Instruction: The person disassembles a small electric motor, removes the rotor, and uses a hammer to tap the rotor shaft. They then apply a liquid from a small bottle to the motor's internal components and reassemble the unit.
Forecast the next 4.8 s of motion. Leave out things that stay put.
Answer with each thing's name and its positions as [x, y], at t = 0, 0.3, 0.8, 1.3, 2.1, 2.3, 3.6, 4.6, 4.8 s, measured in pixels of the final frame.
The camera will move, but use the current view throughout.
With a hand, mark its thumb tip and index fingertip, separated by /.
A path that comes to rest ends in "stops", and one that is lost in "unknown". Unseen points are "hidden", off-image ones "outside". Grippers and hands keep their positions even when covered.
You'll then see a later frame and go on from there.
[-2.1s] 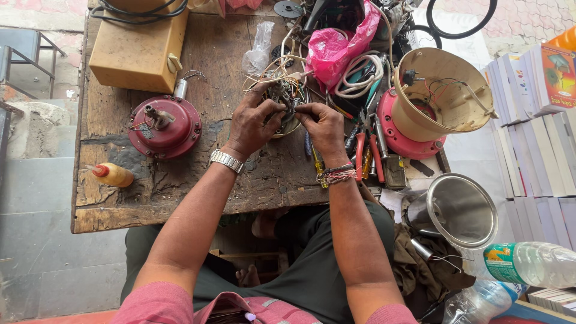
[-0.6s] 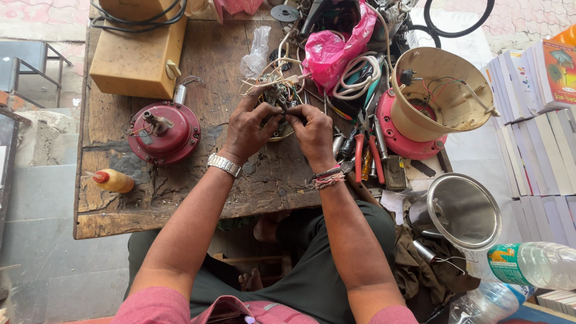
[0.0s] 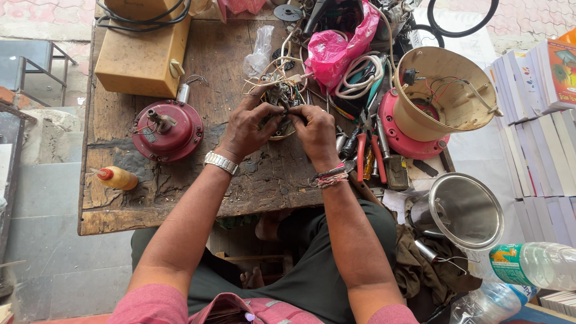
small electric motor with wires: [282, 99] [279, 98] [275, 104] [266, 94] [278, 93] [283, 95] [259, 79] [265, 75] [264, 75]
left hand: [280, 120]/[280, 110] [273, 117]/[277, 108] [269, 123]/[274, 113] [265, 113]/[265, 104] [292, 119]/[245, 47] [300, 117]/[247, 53] [261, 95]/[237, 48] [269, 94]/[226, 26] [261, 92]/[232, 26]
right hand: [290, 115]/[292, 109] [288, 113]/[290, 108] [281, 120]/[284, 116] [273, 111]/[278, 109] [309, 133]/[314, 129] [309, 135]/[315, 129] [290, 119]/[282, 122] [297, 114]/[279, 122] [288, 117]/[276, 121]

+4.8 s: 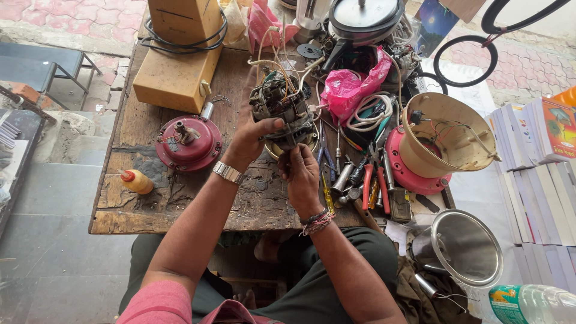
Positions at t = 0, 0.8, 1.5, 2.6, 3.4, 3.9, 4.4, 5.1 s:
small electric motor with wires: [282, 110] [285, 120] [283, 123] [277, 124] [271, 117] [271, 119] [270, 120] [273, 114]
left hand: [279, 125]/[258, 67] [272, 137]/[278, 74] [264, 138]/[280, 79] [258, 136]/[277, 79] [258, 131]/[266, 77] [257, 133]/[264, 76] [258, 132]/[263, 85] [267, 128]/[263, 94]
right hand: [299, 147]/[287, 150] [283, 164]/[281, 165] [277, 168]/[271, 168] [275, 170]/[275, 169] [280, 160]/[275, 160] [279, 161]/[276, 160] [279, 162]/[274, 163] [295, 157]/[283, 158]

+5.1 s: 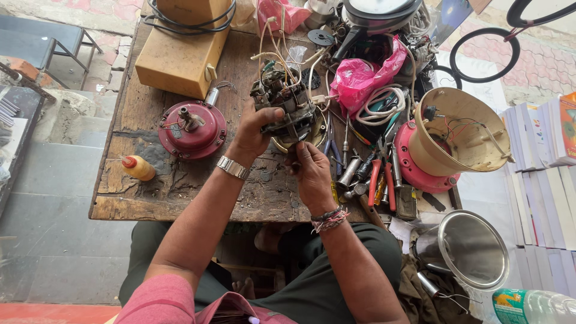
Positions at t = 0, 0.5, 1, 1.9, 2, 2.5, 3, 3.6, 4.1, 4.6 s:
small electric motor with wires: [283, 99] [284, 101] [287, 100] [242, 142] [243, 145] [246, 130] [267, 127] [280, 138] [280, 141] [279, 143]
red-handled pliers: [382, 170] [382, 170] [382, 170] [382, 170] [382, 184] [384, 174] [419, 150] [328, 154] [328, 157] [327, 158]
left hand: [276, 113]/[274, 77] [280, 113]/[287, 87] [283, 118]/[270, 58] [212, 133]/[245, 120] [213, 135]/[248, 122] [231, 123]/[245, 112] [283, 150]/[234, 91] [281, 161]/[262, 100] [281, 165]/[265, 101] [280, 164]/[264, 104]
right hand: [303, 145]/[291, 146] [305, 145]/[292, 148] [300, 145]/[295, 141] [371, 162]/[378, 160] [376, 174]/[388, 170] [376, 179]/[381, 186] [409, 169]/[418, 145] [333, 172]/[328, 148] [336, 177]/[327, 152] [327, 172]/[326, 157]

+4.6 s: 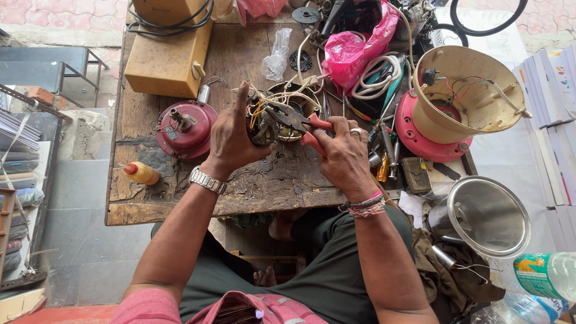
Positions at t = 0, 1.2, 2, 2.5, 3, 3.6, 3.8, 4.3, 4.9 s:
small electric motor with wires: [262, 121] [247, 116] [261, 118] [254, 113] [260, 105] [270, 104] [270, 101] [262, 84] [248, 102]
red-handled pliers: [308, 130] [281, 172] stops
flat metal file: hidden hidden hidden hidden [321, 119] [294, 124] [295, 122] [296, 121] [318, 105]
left hand: [269, 144]/[238, 83] [226, 97]/[243, 94] [239, 102]/[259, 100] [229, 96]/[254, 96] [242, 90]/[258, 90] [263, 94]/[249, 95] [265, 95]/[250, 91] [269, 91]/[239, 73] [211, 94]/[248, 76]
right hand: [314, 145]/[311, 130] [341, 163]/[343, 153] [377, 157]/[375, 159] [367, 142]/[383, 137] [327, 128]/[334, 114] [300, 133]/[303, 120] [301, 131]/[305, 119] [317, 127]/[310, 122] [326, 120]/[326, 109]

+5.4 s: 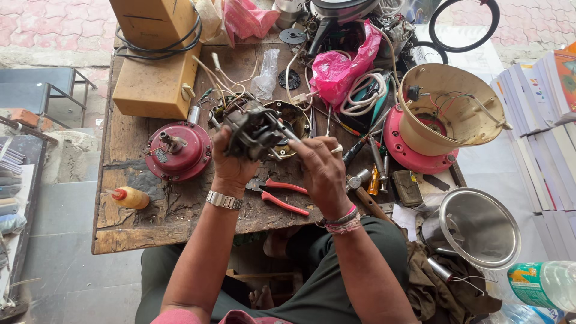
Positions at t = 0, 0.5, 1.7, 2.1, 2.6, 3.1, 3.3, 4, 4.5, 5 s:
small electric motor with wires: [249, 129] [246, 126] [250, 119] [245, 126] [254, 131] [254, 131] [259, 127] [270, 121] [279, 119] [279, 119]
flat metal file: [293, 137] [290, 133] [296, 127] [301, 133] [304, 143] [304, 141] [315, 131] hidden hidden hidden
left hand: [221, 129]/[248, 115] [222, 128]/[236, 123] [241, 133]/[248, 128] [245, 142]/[242, 123] [259, 159]/[245, 123] [231, 127]/[241, 125] [237, 115]/[249, 111] [278, 130]/[231, 102] [289, 130]/[243, 95] [290, 129]/[248, 90]
right hand: [302, 152]/[298, 137] [302, 146]/[297, 130] [305, 142]/[303, 128] [307, 139]/[303, 125] [317, 142]/[302, 139] [311, 147]/[304, 136] [333, 141]/[327, 135] [301, 154]/[326, 107] [295, 152]/[327, 108] [294, 150]/[324, 110]

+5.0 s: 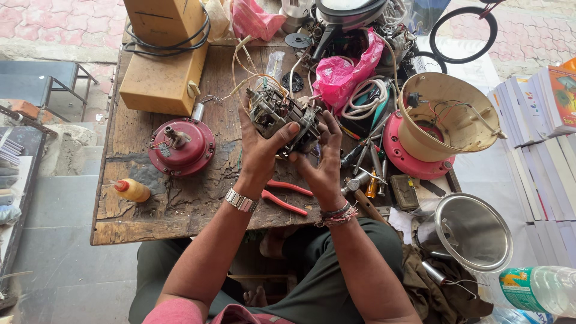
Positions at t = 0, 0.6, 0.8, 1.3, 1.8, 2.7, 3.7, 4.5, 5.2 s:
small electric motor with wires: [284, 118] [277, 119] [279, 119] [276, 120] [253, 138] [243, 146] [251, 156] [250, 148] [264, 148]
left hand: [294, 127]/[255, 88] [288, 126]/[253, 94] [289, 127]/[249, 93] [284, 126]/[247, 95] [221, 128]/[254, 125] [212, 135]/[251, 128] [262, 180]/[237, 133] [266, 158]/[239, 130] [275, 164]/[255, 128]
right hand: [296, 148]/[327, 112] [296, 146]/[320, 114] [294, 149]/[321, 114] [294, 142]/[318, 116] [276, 152]/[284, 127] [279, 147]/[282, 138] [261, 154]/[250, 144] [383, 139]/[390, 132] [378, 155]/[380, 146]

